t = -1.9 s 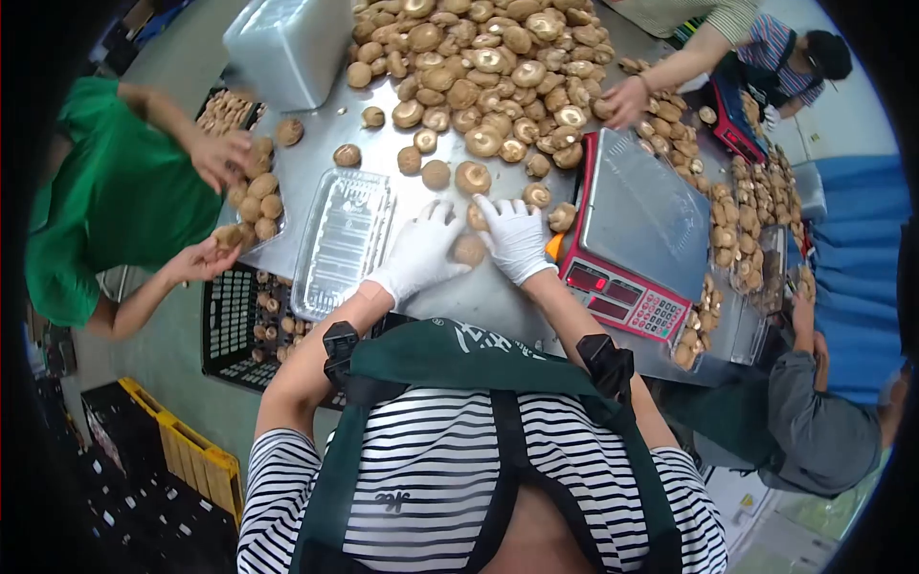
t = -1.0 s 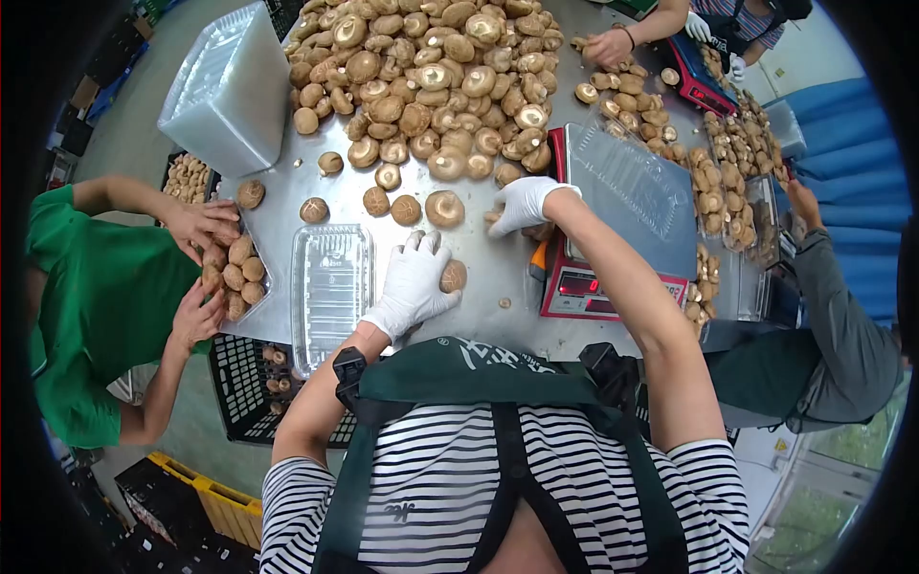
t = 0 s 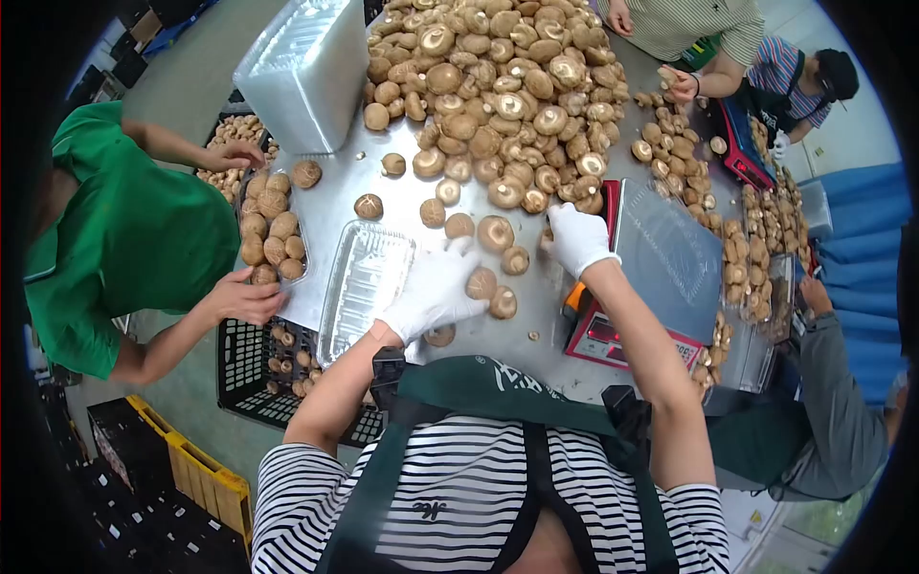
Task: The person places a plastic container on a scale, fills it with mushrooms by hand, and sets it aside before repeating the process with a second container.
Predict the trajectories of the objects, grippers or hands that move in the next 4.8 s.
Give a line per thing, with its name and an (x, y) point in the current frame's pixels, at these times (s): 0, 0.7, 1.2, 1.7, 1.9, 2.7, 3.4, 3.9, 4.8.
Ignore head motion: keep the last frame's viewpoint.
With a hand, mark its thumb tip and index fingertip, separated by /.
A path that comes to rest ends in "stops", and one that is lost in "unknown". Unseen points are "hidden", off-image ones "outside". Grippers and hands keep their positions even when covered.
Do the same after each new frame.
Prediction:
handful of brown mushrooms: (481, 284) (472, 253) (473, 260) (538, 222) (645, 197) (651, 223) (651, 204) (659, 202) (659, 202)
handful of brown mushrooms: (514, 260) (514, 260) (528, 236) (702, 236) (729, 241) (706, 256) (689, 251) (682, 261) (682, 261)
brown mushroom: hidden hidden hidden hidden hidden hidden hidden (512, 235) (486, 255)
brown mushroom: (503, 303) (503, 303) (503, 303) (503, 303) (503, 303) (503, 303) (503, 303) (503, 303) (534, 249)
left hand: (479, 298)/(469, 259) (473, 272)/(468, 241) (475, 279)/(472, 246) (550, 252)/(561, 204) (656, 226)/(668, 188) (660, 239)/(694, 201) (653, 212)/(672, 186) (581, 172)/(584, 152) (465, 250)/(480, 245)
right hand: (553, 233)/(558, 222) (529, 216)/(534, 203) (520, 248)/(530, 220) (653, 242)/(670, 222) (685, 249)/(699, 231) (691, 226)/(690, 205) (715, 252)/(711, 244) (702, 241)/(721, 224) (553, 239)/(530, 232)

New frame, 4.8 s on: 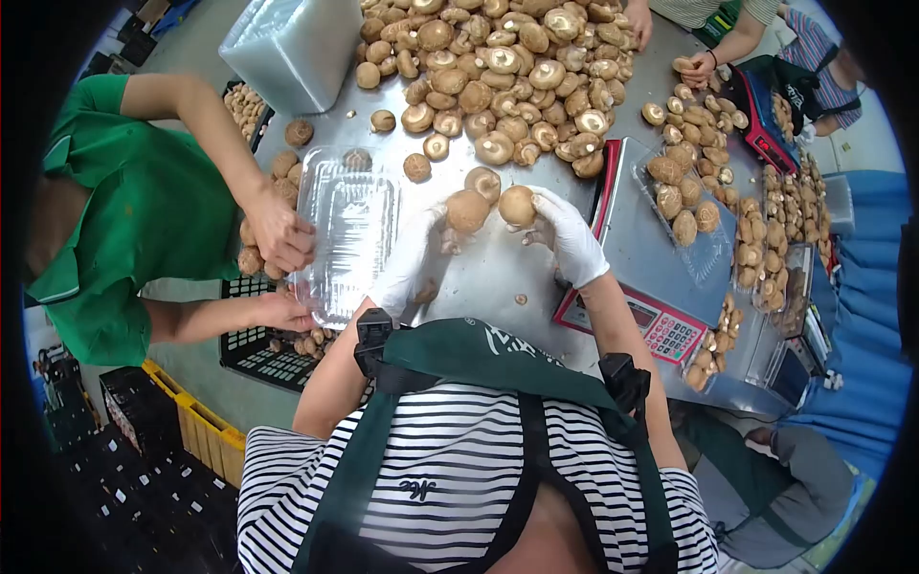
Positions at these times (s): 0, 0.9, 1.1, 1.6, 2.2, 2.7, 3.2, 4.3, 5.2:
brown mushroom: (467, 211) (685, 206) (727, 223) hidden hidden hidden hidden hidden hidden
brown mushroom: (518, 207) (699, 253) hidden hidden hidden hidden hidden hidden hidden
brown mushroom: (425, 291) (425, 291) (425, 291) (425, 291) (425, 291) (425, 252) (426, 199) hidden hidden
large brown mushroom: hidden hidden hidden hidden hidden hidden hidden (454, 88) (606, 157)
left hand: (442, 205)/(462, 201) (693, 197)/(686, 191) (734, 217)/(730, 203) (707, 194)/(718, 168) (620, 101)/(620, 91) (426, 306)/(438, 268) (404, 181)/(431, 164) (454, 104)/(452, 71) (600, 172)/(604, 137)
right hand: (536, 195)/(515, 188) (710, 254)/(711, 242) (731, 261)/(743, 244) (715, 248)/(734, 233) (757, 291)/(765, 277) (580, 264)/(579, 239) (470, 207)/(467, 166) (493, 75)/(511, 47) (611, 192)/(644, 152)

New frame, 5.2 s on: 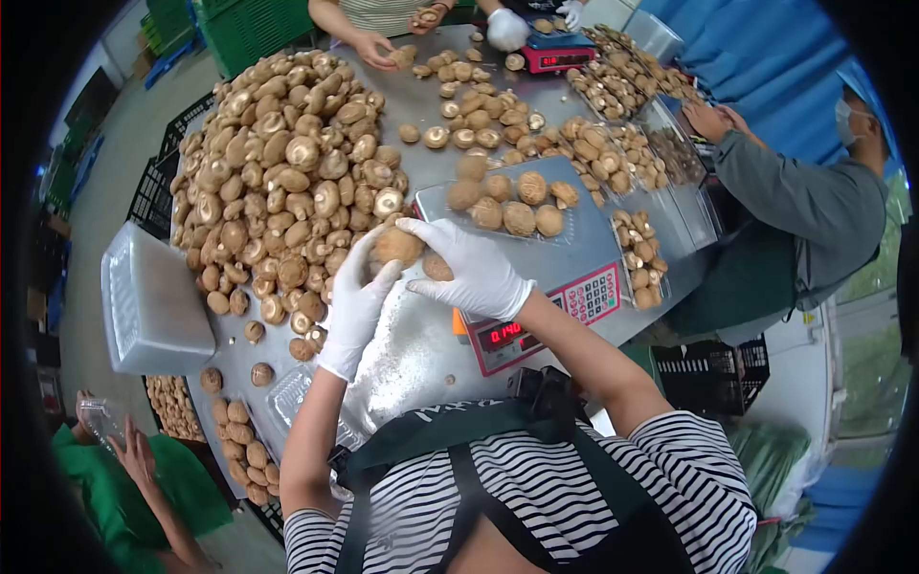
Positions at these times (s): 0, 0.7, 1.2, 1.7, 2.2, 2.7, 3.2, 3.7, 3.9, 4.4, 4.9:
large brown mushroom: (396, 245) (536, 197) (539, 201) (552, 192) (564, 184) (568, 167) (560, 182) (476, 244) (325, 353) (338, 507) hidden
brown mushroom: (438, 264) (597, 209) (581, 212) (578, 212) (580, 199) (576, 194) hidden hidden hidden hidden hidden
pair of brown mushrooms: hidden hidden hidden hidden hidden hidden hidden hidden hidden (317, 200) (481, 178)
left hand: (399, 264)/(385, 228) (521, 208)/(527, 170) (538, 213)/(548, 179) (559, 198)/(563, 179) (554, 190)/(558, 173) (554, 169)/(571, 146) (535, 188)/(555, 156) (470, 253)/(463, 220) (308, 353)/(329, 321) (332, 515)/(343, 494) (342, 529)/(351, 523)
right hand: (412, 280)/(410, 223) (576, 205)/(591, 172) (573, 218)/(597, 186) (570, 219)/(586, 195) (570, 206)/(586, 185) (567, 200)/(581, 176) (564, 192)/(566, 158) (503, 255)/(483, 221) (429, 239)/(413, 213) (325, 205)/(312, 186) (506, 165)/(485, 169)

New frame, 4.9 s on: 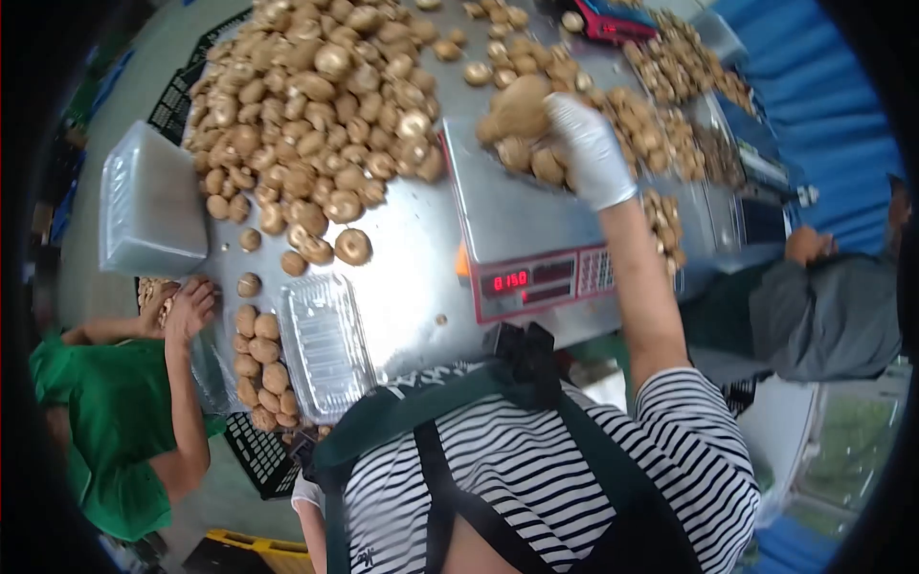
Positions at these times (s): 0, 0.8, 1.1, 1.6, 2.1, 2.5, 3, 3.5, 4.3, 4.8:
clear plastic container: (538, 151) (538, 151) (538, 151) (538, 151) (538, 151) (552, 153) (598, 139) (659, 133) stops
pair of brown mushrooms: (520, 109) (598, 183) (605, 181) (602, 180) (602, 180) (593, 181) (629, 178) (673, 170) hidden hidden
left hand: (304, 459)/(315, 454) (500, 136)/(496, 99) (529, 138)/(526, 98) (521, 114)/(508, 77) (456, 118)/(448, 105) (463, 136)/(469, 125) (514, 101)/(523, 89) (624, 84)/(625, 82) (543, 82)/(531, 76) (359, 339)/(349, 342)
right hand: (551, 101)/(526, 102) (611, 184)/(616, 169) (599, 193)/(619, 163) (655, 187)/(660, 170) (664, 226)/(656, 215) (624, 186)/(616, 185) (650, 185)/(649, 182) (690, 178)/(690, 179) (706, 191)/(706, 183) (607, 129)/(596, 112)

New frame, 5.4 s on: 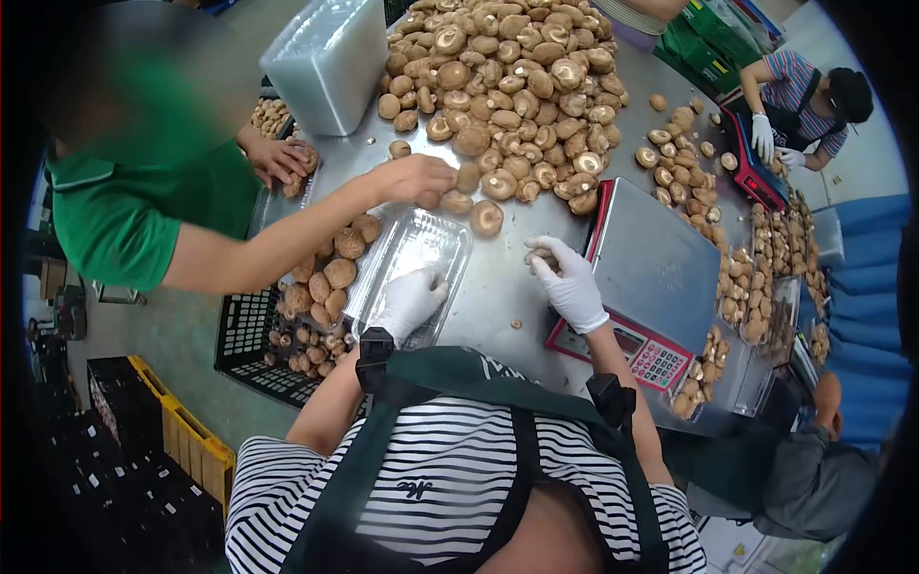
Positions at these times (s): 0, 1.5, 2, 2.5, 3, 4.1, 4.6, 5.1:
clear plastic container: (414, 276) (411, 277) (412, 277) (500, 295) (660, 269) (655, 247) stops
handful of brown mushrooms: hidden hidden hidden hidden hidden (458, 278) (386, 310) (341, 349)
left hand: (448, 288)/(438, 287) (453, 285)/(449, 283) (447, 286)/(444, 286) (459, 274)/(454, 268) (500, 194)/(498, 172) (460, 243)/(482, 242) (369, 290)/(402, 278) (297, 345)/(338, 330)
right hand: (532, 260)/(528, 243) (508, 266)/(503, 247) (504, 272)/(499, 250) (536, 279)/(532, 270) (696, 304)/(698, 286) (480, 262)/(480, 231) (462, 227)/(458, 208) (475, 214)/(474, 190)

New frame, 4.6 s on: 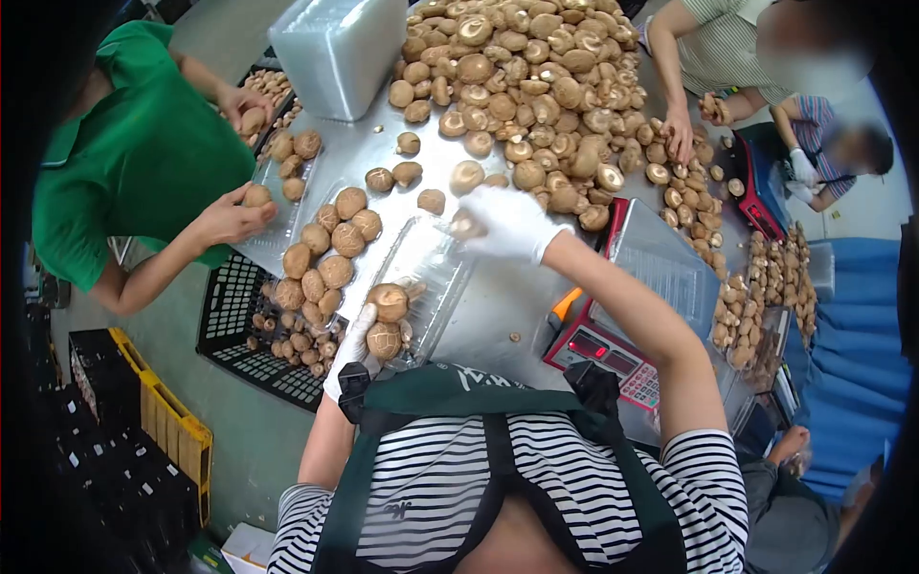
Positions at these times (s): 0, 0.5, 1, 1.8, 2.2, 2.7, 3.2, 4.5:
handful of brown mushrooms: (386, 320) (334, 353) hidden hidden hidden hidden hidden hidden
brown mushroom: hidden hidden hidden hidden (570, 150) (456, 256) (307, 348) hidden
left hand: (371, 300)/(404, 285) (288, 348)/(331, 332) (290, 351)/(291, 351) (301, 362)/(284, 343) (342, 317)/(343, 317) (460, 236)/(479, 233) (314, 353)/(312, 335) (471, 134)/(463, 111)
right hand: (472, 237)/(469, 215) (488, 224)/(488, 198) (574, 195)/(580, 172) (575, 99)/(591, 87) (570, 163)/(561, 130) (498, 239)/(483, 180) (533, 171)/(523, 118) (543, 127)/(552, 111)

